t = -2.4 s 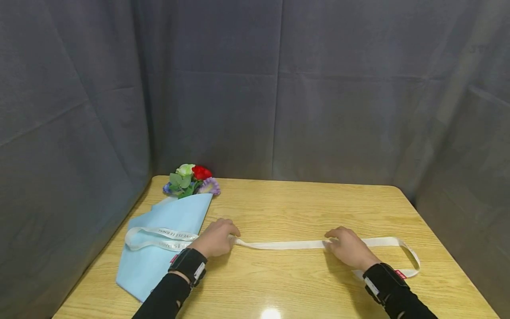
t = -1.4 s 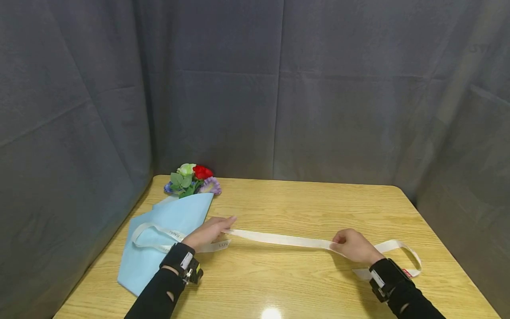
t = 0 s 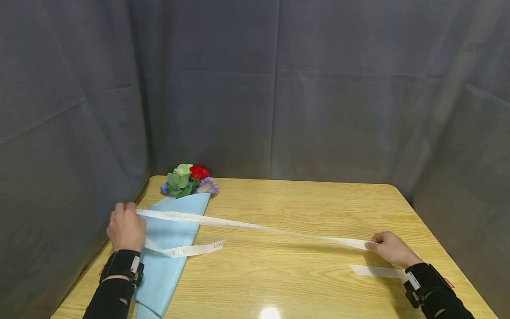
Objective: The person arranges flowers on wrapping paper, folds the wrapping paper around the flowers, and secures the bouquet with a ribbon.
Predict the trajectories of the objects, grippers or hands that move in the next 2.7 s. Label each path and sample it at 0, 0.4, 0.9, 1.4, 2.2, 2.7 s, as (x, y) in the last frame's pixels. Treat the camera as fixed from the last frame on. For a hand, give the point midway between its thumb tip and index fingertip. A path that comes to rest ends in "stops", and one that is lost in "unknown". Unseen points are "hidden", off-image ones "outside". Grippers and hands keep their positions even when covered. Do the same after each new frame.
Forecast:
cream printed ribbon: (265, 228) (265, 254) (266, 255) (265, 259) stops
left hand: (141, 207) (129, 212) (192, 229) (179, 233) (157, 225) (159, 224)

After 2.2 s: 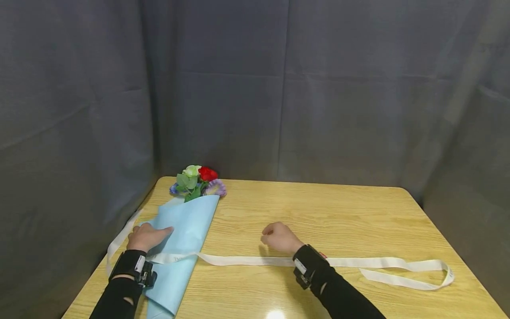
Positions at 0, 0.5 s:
right hand: (263, 231) (210, 232)

